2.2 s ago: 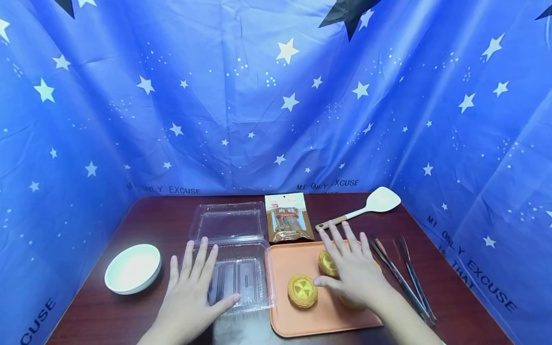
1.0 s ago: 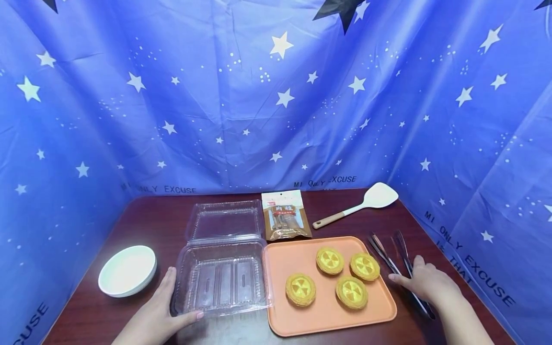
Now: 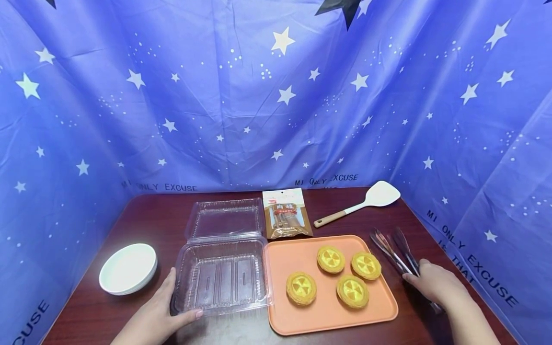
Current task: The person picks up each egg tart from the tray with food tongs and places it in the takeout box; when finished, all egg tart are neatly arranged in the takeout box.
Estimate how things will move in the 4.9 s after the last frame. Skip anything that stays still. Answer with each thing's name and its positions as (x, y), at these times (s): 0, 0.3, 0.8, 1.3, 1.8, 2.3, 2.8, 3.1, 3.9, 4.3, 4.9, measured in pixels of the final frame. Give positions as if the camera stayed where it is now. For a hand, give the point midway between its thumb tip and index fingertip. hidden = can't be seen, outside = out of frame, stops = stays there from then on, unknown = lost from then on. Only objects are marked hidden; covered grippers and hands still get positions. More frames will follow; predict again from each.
metal food tongs: (403, 265) (411, 249) (414, 247) (412, 270) (413, 273) (408, 270) (405, 265) (394, 260) (334, 266) (310, 271) (282, 275)
yellow egg tart: (366, 266) (366, 266) (366, 266) (366, 266) (366, 266) (365, 265) (362, 257) (350, 253) (293, 264) (269, 271) (244, 279)
right hand: (417, 276) (427, 264) (430, 257) (431, 279) (433, 281) (430, 280) (427, 275) (414, 270) (357, 272) (334, 275) (307, 276)

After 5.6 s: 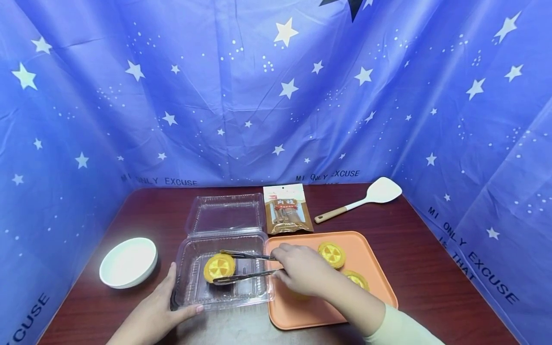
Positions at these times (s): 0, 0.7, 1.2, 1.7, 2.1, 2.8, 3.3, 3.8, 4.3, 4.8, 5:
metal food tongs: (254, 266) (254, 269) (244, 264) (236, 262) (241, 260) (265, 256) (296, 249) (332, 247) (354, 257) (361, 259) (360, 260)
yellow egg tart: (219, 269) (218, 272) (209, 265) (201, 261) stops
right hand: (277, 267) (278, 271) (267, 265) (259, 265) (264, 261) (281, 261) (315, 258) (353, 258) (373, 267) (381, 270) (379, 270)

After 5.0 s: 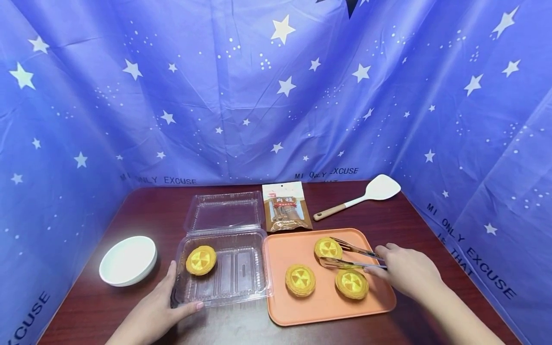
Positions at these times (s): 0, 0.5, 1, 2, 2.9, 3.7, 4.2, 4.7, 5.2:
metal food tongs: (358, 257) (353, 254) (351, 253) (335, 246) (276, 264) (263, 270) (252, 274) (257, 272) (285, 248)
yellow egg tart: (328, 251) (321, 248) (319, 247) (304, 240) (242, 263) (225, 281) (215, 283) stops
right hand: (377, 267) (372, 262) (370, 262) (356, 257) (297, 270) (284, 273) (273, 275) (278, 273) (305, 251)

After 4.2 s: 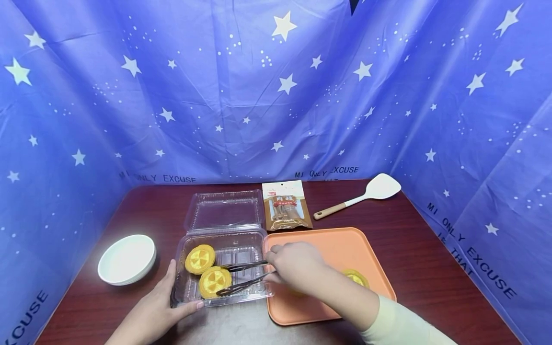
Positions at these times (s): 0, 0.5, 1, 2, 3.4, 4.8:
metal food tongs: (252, 273) (257, 271) (286, 248) (336, 270) (330, 262) (271, 248)
yellow egg tart: (300, 281) (300, 281) (300, 281) (300, 281) (295, 263) (241, 252)
right hand: (273, 275) (278, 272) (305, 251) (354, 277) (351, 269) (291, 252)

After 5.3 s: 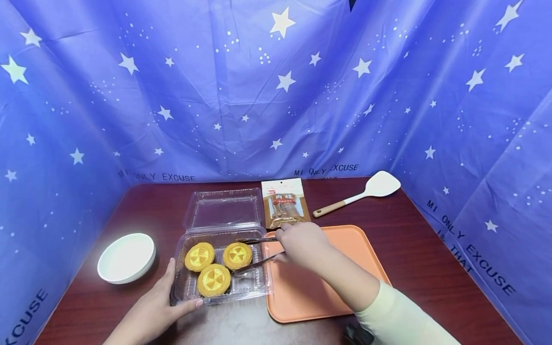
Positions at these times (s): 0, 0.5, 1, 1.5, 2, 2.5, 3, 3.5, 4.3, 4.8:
metal food tongs: (265, 250) (262, 247) (257, 247) (264, 242) (287, 241) (324, 240) (354, 255) (380, 276) (387, 285) (375, 280)
yellow egg tart: (352, 286) (352, 286) (352, 286) (352, 286) (352, 286) (352, 286) (352, 286) (352, 286) (353, 284) (341, 280)
right hand: (283, 252) (281, 250) (275, 248) (286, 246) (307, 245) (344, 247) (376, 265) (401, 284) (412, 296) (401, 288)

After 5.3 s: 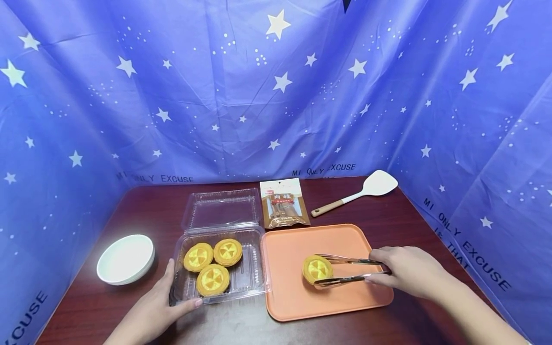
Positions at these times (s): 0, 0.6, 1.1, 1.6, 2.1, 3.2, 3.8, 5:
metal food tongs: (350, 270) (316, 257) (290, 256) (278, 261) (271, 261) (276, 258) (292, 262) (399, 240)
yellow egg tart: (317, 270) (285, 259) (257, 262) (247, 271) (244, 274) stops
right hand: (378, 278) (344, 263) (314, 259) (302, 262) (293, 262) (297, 261) (317, 271) (407, 249)

